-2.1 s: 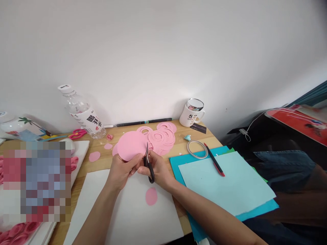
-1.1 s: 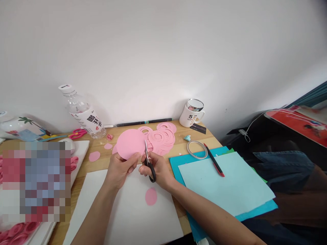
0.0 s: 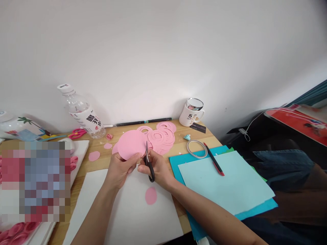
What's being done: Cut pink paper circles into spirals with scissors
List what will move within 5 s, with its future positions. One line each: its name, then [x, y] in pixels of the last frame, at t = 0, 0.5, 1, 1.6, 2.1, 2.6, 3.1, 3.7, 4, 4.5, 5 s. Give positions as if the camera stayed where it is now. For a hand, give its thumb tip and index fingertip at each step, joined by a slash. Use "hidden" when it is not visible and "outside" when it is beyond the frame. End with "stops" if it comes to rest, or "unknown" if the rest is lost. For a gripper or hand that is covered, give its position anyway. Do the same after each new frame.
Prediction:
left hand: [140, 154]/[135, 162] [139, 154]/[130, 164] [137, 153]/[127, 165] [139, 153]/[132, 164] [139, 155]/[136, 159] [138, 154]/[129, 165] [136, 150]/[134, 162] [140, 155]/[136, 164] [140, 155]/[136, 164] [138, 153]/[130, 165] [135, 149]/[133, 159]

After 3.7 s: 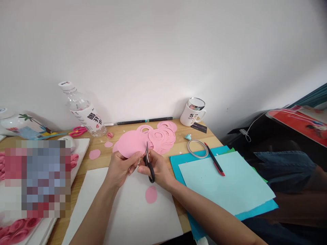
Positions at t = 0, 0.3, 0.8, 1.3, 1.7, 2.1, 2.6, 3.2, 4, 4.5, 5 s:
large pink paper circle: [132, 144] [132, 144] [131, 143] [134, 137] [133, 145] [133, 144] [132, 143] [133, 138] [131, 145] stops
left hand: [141, 154]/[136, 163] [140, 153]/[137, 162] [139, 152]/[130, 164] [135, 148]/[133, 158] [141, 153]/[134, 164] [141, 154]/[136, 163] [139, 153]/[132, 164] [136, 149]/[134, 157] [141, 153]/[135, 163] stops

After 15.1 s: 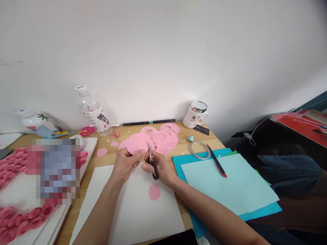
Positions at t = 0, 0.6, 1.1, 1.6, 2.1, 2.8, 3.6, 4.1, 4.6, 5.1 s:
left hand: [144, 151]/[136, 160] [145, 149]/[140, 162] [146, 152]/[141, 160] [145, 151]/[139, 160] [144, 150]/[138, 158] [146, 151]/[142, 161] [144, 150]/[140, 158] [146, 150]/[143, 161] [147, 151]/[144, 161] [145, 151]/[141, 159]

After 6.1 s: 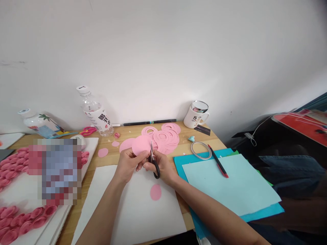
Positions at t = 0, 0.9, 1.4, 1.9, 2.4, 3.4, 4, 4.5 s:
left hand: [148, 152]/[142, 161] [147, 151]/[140, 158] [144, 148]/[139, 155] [144, 149]/[135, 160] [147, 152]/[138, 161] [145, 150]/[137, 159] [144, 148]/[139, 154] [147, 151]/[143, 160]

